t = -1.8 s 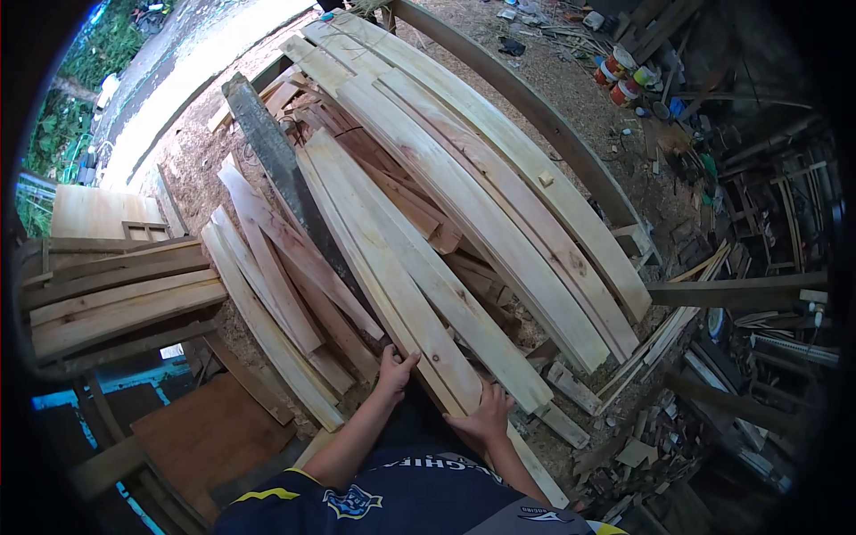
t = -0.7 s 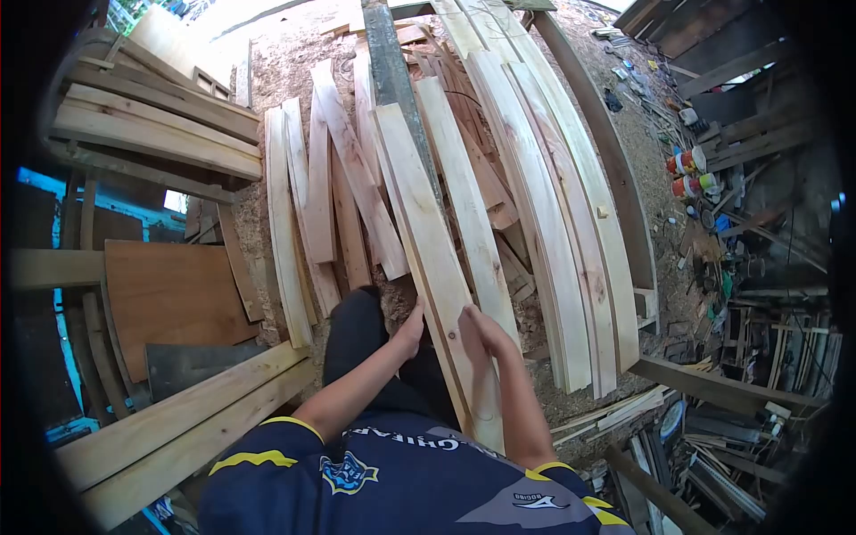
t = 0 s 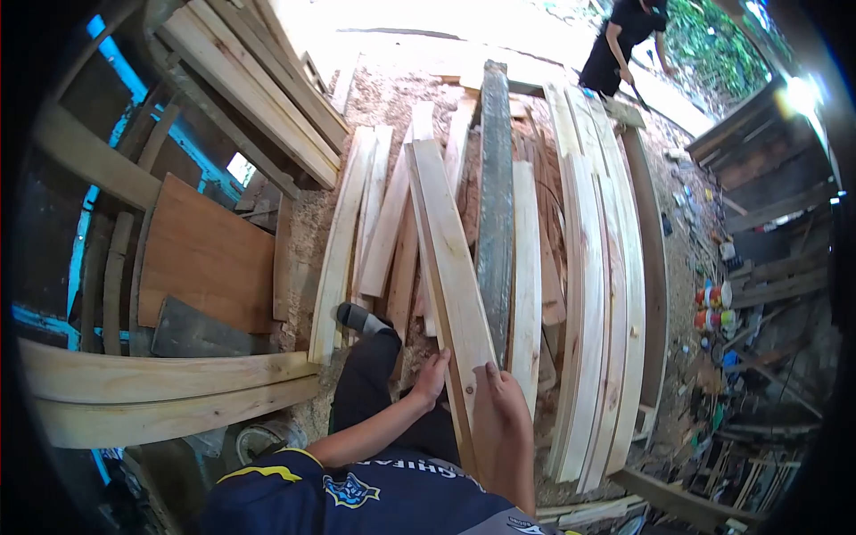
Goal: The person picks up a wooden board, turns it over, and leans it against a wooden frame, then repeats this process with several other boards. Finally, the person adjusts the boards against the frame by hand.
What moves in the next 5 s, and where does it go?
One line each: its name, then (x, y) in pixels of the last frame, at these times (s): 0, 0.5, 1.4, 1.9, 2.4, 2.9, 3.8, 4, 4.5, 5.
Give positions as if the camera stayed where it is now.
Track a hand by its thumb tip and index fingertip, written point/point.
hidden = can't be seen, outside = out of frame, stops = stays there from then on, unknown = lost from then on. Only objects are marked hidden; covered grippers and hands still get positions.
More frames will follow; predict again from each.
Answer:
long wooden board with dark knot: (463, 332) (403, 249) (316, 96) (336, 55) (321, 23) (303, 66) (310, 163) (309, 146) (276, 87) (281, 65)
left hand: (444, 347)/(456, 355) (377, 252)/(391, 264) (271, 85)/(282, 88) (280, 74)/(284, 84) (286, 32)/(287, 36) (292, 71)/(284, 78) (320, 179)/(315, 174) (322, 182)/(315, 174) (297, 175)/(299, 168) (255, 48)/(253, 53)
right hand: (491, 365)/(484, 383) (437, 268)/(438, 290) (353, 90)/(353, 107) (386, 74)/(399, 86) (342, 37)/(359, 37) (334, 54)/(319, 68) (345, 152)/(338, 167) (349, 112)/(330, 127) (295, 44)/(290, 54) (323, 47)/(311, 60)

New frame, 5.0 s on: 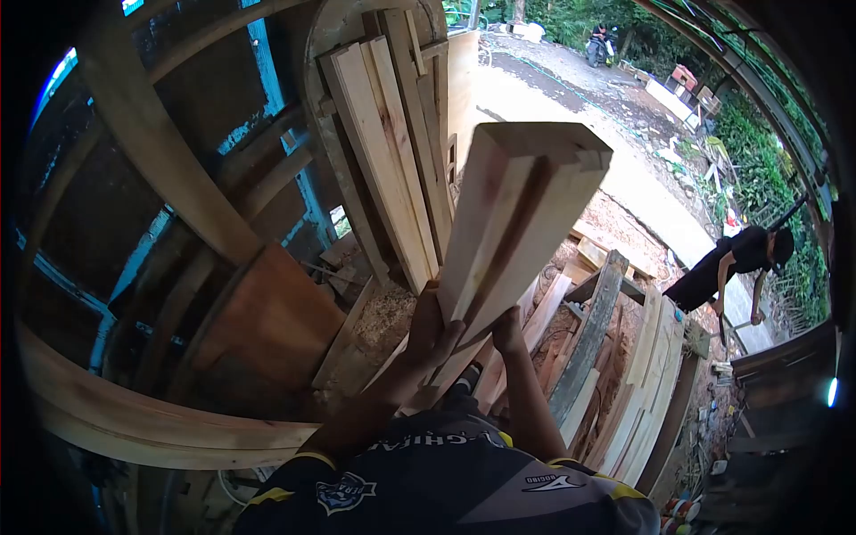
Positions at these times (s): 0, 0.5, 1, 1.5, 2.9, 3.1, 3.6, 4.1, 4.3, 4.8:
long wooden board with dark knot: (471, 314) (530, 274) (556, 262) (548, 222) (395, 169) (388, 172) (379, 166) (377, 182) (383, 170) (396, 150)
left hand: (463, 321)/(450, 290) (537, 263)/(518, 240) (568, 239)/(554, 220) (564, 207)/(544, 193) (398, 166)/(374, 167) (387, 177)/(365, 176) (377, 173)/(356, 166) (374, 189)/(365, 191) (374, 187)/(357, 185) (384, 151)/(360, 154)
right hand: (518, 308)/(492, 283) (571, 270)/(538, 257) (585, 262)/(560, 248) (555, 222)/(556, 206) (420, 149)/(390, 159) (411, 151)/(383, 165) (399, 147)/(375, 162) (396, 154)/(376, 165) (406, 137)/(377, 145) (409, 120)/(384, 133)

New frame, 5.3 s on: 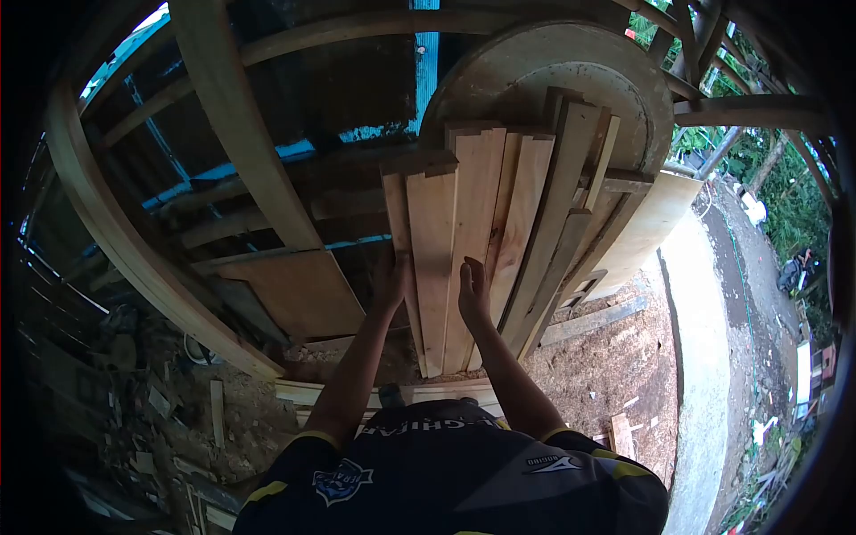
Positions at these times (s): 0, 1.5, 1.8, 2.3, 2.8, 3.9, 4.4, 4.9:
long wooden board with dark knot: (427, 274) (426, 252) (429, 250) (429, 254) stops
left hand: (401, 251)/(403, 244) (406, 210)/(403, 207) (406, 205)/(407, 204) (405, 210)/(407, 209) (410, 237)/(399, 217) (334, 387)/(334, 382) (305, 501)/(315, 484) outside/(293, 518)
right hand: (463, 267)/(465, 257) (450, 166)/(476, 132) (450, 156)/(477, 130) (448, 155)/(475, 132) (457, 237)/(466, 207) (417, 340)/(413, 331) (388, 390)/(381, 383) (313, 430)/(309, 428)

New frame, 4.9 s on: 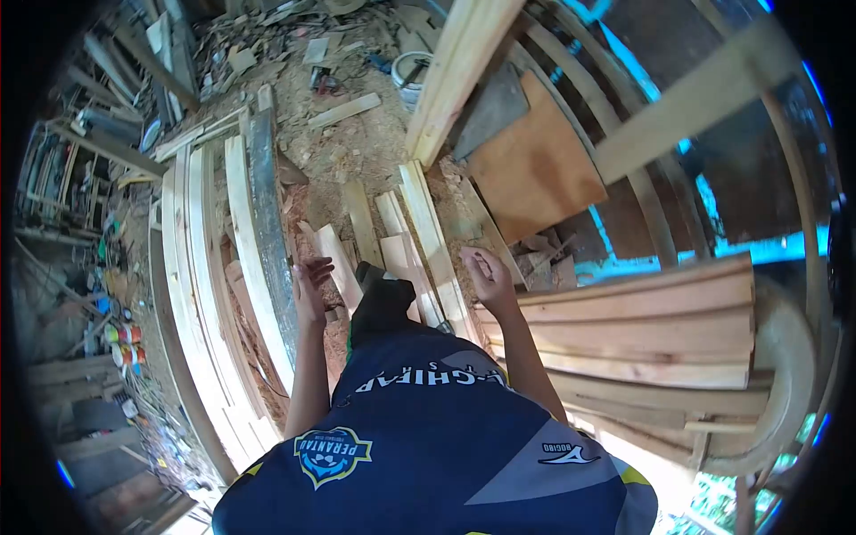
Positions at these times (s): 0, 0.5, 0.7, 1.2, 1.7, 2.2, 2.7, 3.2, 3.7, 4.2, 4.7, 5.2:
long pale wooden board: (250, 261) (250, 261) (250, 261) (250, 261) (250, 261) (250, 261) (250, 261) (248, 269) (258, 277) (239, 273) (219, 249) (195, 235)
left hand: (295, 264)/(323, 259) (228, 228)/(254, 218) (208, 220)/(233, 211) (201, 222)/(218, 215) (206, 235)/(214, 228) (203, 254)/(208, 250) (221, 247)/(226, 252) (256, 272)/(258, 270) (264, 275)/(268, 269) (242, 272)/(243, 269) (220, 236)/(220, 230) (206, 216)/(206, 220)
right hand: (469, 259)/(464, 251) (342, 147)/(338, 145) (332, 135)/(329, 135) (270, 108)/(269, 111) (188, 138)/(188, 141) (174, 188)/(174, 193) (202, 233)/(203, 236) (232, 257)/(233, 257) (240, 266)/(239, 260) (221, 262)/(224, 252) (197, 218)/(202, 210) (177, 194)/(187, 187)

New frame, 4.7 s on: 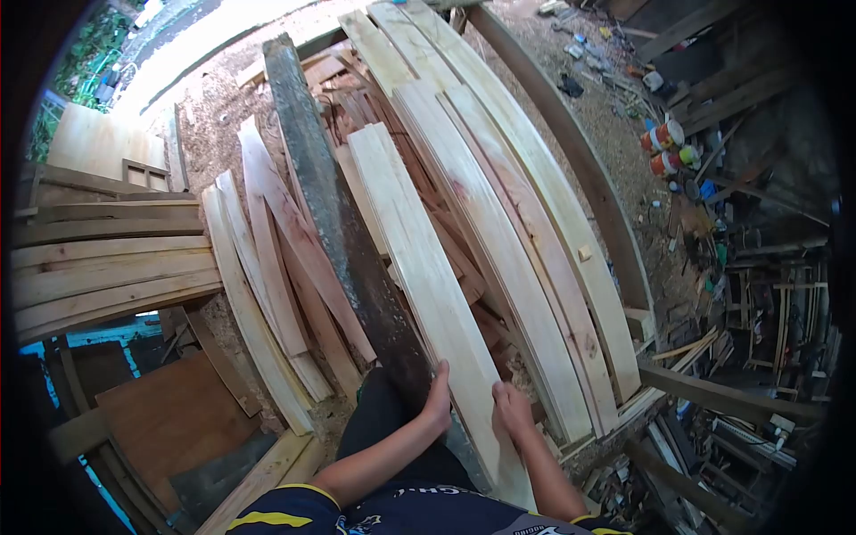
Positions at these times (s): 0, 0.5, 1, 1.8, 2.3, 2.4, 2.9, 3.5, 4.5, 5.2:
long pale wooden board: (452, 334) (442, 365) (341, 412) (103, 404) hidden hidden (52, 391) (91, 353) (116, 381) (62, 384)
left hand: (440, 361)/(460, 363) (417, 415)/(445, 397) (330, 473)/(352, 430) (107, 458)/(105, 422) unknown
right hand: (498, 385)/(497, 394) (499, 452)/(494, 455) (412, 532)/(424, 499) (129, 468)/(148, 453) unknown

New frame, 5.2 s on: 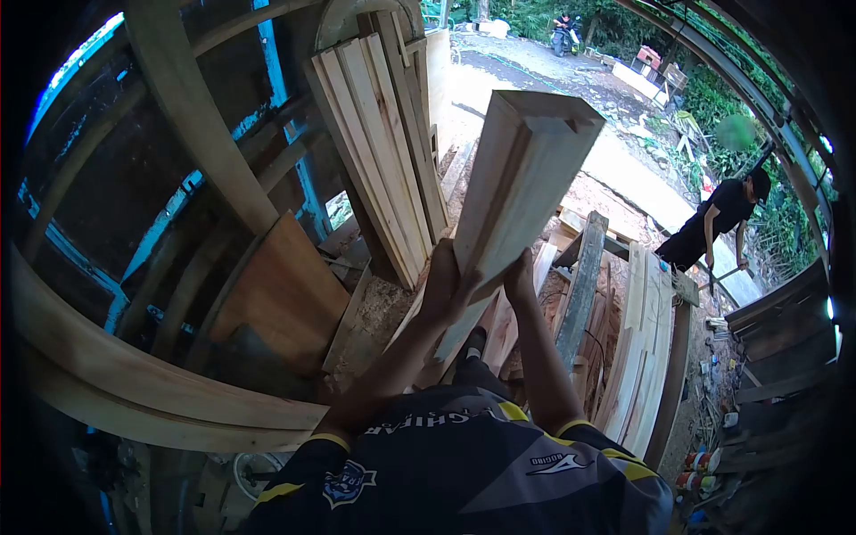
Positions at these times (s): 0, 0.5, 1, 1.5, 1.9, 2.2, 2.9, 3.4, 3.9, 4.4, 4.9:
long pale wooden board: (488, 267) (509, 225) (535, 192) (563, 177) (555, 154) (529, 133) (512, 97) (507, 97) (478, 83) (465, 73) (470, 68)
left hand: (479, 270)/(464, 242) (511, 219)/(487, 207) (546, 189)/(522, 175) (579, 168)/(553, 150) (566, 143)/(541, 121) (537, 128)/(514, 110) (521, 100)/(499, 84) (512, 96)/(493, 80) (479, 74)/(464, 74) (465, 61)/(454, 66) (472, 54)/(459, 57)
right hand: (526, 247)/(505, 234) (534, 227)/(517, 218) (558, 198)/(543, 191) (581, 185)/(561, 182) (571, 162)/(551, 158) (541, 134)/(533, 125) (515, 95)/(513, 98) (513, 97)/(510, 101) (498, 79)/(486, 83) (471, 66)/(458, 71) (476, 59)/(459, 66)

